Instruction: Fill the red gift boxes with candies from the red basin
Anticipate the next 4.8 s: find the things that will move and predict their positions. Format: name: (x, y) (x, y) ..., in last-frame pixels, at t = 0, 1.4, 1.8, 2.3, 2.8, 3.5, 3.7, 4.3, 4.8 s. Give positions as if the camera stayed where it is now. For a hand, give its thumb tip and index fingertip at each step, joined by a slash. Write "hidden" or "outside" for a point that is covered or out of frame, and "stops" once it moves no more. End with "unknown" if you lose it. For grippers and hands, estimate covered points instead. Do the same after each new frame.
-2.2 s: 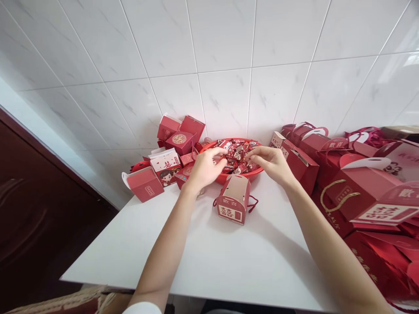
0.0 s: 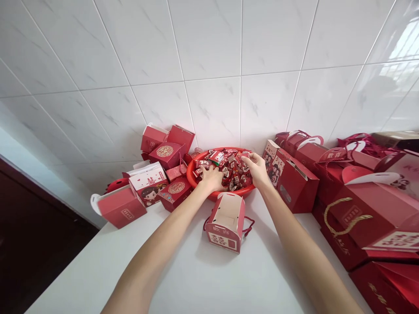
left hand: (226, 190)/(224, 180) (233, 164)/(229, 173) (222, 171)/(227, 166) (220, 173)/(226, 168) (224, 164)/(225, 162) (227, 166)/(228, 161) (216, 159)/(219, 158) (211, 192)/(208, 190) (210, 191)/(212, 188)

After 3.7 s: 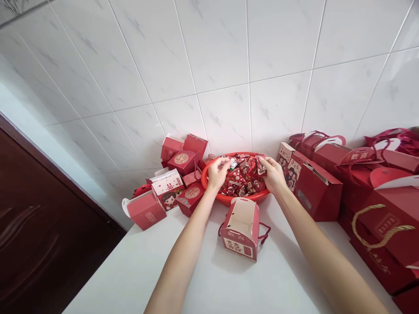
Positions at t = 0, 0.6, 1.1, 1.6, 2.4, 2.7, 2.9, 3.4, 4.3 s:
left hand: (228, 165)/(231, 163) (225, 197)/(222, 194) (224, 196)/(226, 192) (230, 177)/(232, 181) (233, 193)/(232, 197) (234, 198)/(235, 196) (235, 197)/(236, 195) (233, 166)/(236, 173) (237, 180)/(237, 182)

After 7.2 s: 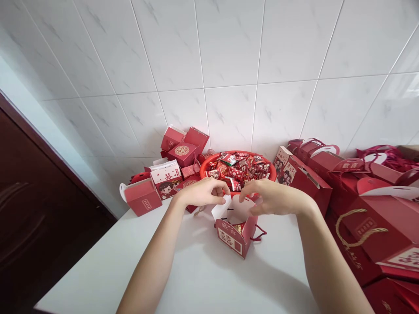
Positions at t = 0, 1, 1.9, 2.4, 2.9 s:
red gift box with cord handles: (236, 227) (234, 232) (229, 230) (236, 221) (246, 218)
left hand: (227, 202)/(228, 200) (231, 227)/(234, 216) (229, 234)/(222, 215) (238, 188)/(241, 175) (258, 208)/(252, 169)
right hand: (251, 211)/(239, 205) (247, 219)/(248, 223) (252, 224)/(248, 218) (235, 195)/(242, 198) (248, 183)/(252, 193)

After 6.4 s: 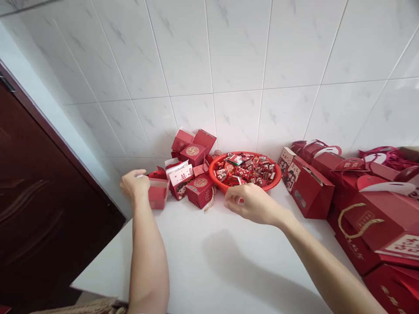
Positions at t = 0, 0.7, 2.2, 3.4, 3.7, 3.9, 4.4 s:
red gift box with white tab handles: (156, 193) (244, 217) (254, 220) (255, 212) stops
handful of red and white wrapped candies: hidden hidden hidden (254, 156) (257, 155) (251, 158) (248, 164)
left hand: (156, 172)/(154, 176) (238, 193)/(242, 197) (234, 207)/(231, 202) (243, 186)/(243, 177) (248, 188)/(244, 178) (250, 184)/(243, 182) unknown
right hand: (228, 203)/(230, 209) (248, 212)/(252, 221) (271, 210)/(271, 210) (256, 164)/(250, 161) (255, 164)/(251, 157) (251, 167)/(246, 160) (245, 169)/(245, 167)

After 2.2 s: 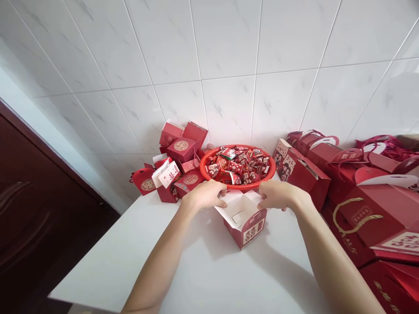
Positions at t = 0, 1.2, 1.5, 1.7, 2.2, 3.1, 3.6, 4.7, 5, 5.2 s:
handful of red and white wrapped candies: hidden (247, 149) (250, 148) (244, 152) (239, 158) (252, 152) (252, 149) (253, 153) stops
left hand: (224, 206)/(222, 200) (235, 182)/(236, 172) (240, 183)/(236, 172) (243, 179)/(235, 178) unknown
right hand: (263, 207)/(263, 207) (249, 158)/(243, 154) (248, 158)/(244, 150) (243, 161)/(238, 154) (236, 164)/(237, 162) (247, 152)/(251, 151) (248, 151)/(252, 152) (251, 152)/(257, 153) stops

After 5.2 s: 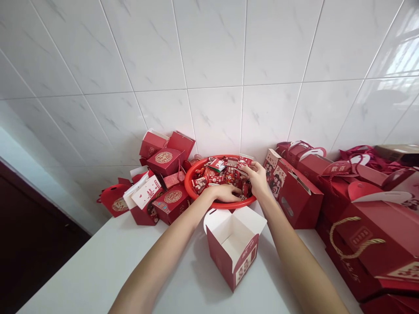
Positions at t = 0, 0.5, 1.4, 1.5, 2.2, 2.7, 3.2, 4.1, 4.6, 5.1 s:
left hand: (241, 202)/(242, 202) (237, 203)/(240, 197) (229, 181)/(232, 171) (235, 187)/(240, 184) (239, 201)/(235, 201) (237, 204)/(234, 200) (238, 199)/(234, 197) (232, 170)/(232, 171) (234, 173)/(231, 173) (220, 156)/(223, 166)
right hand: (240, 165)/(246, 165) (240, 165)/(246, 165) (240, 165)/(246, 165) (240, 165)/(246, 165) (239, 166)/(245, 166) (239, 167)/(245, 166) (240, 166)/(245, 165) (234, 170)/(235, 167) (237, 165)/(238, 164) (238, 165)/(240, 164)

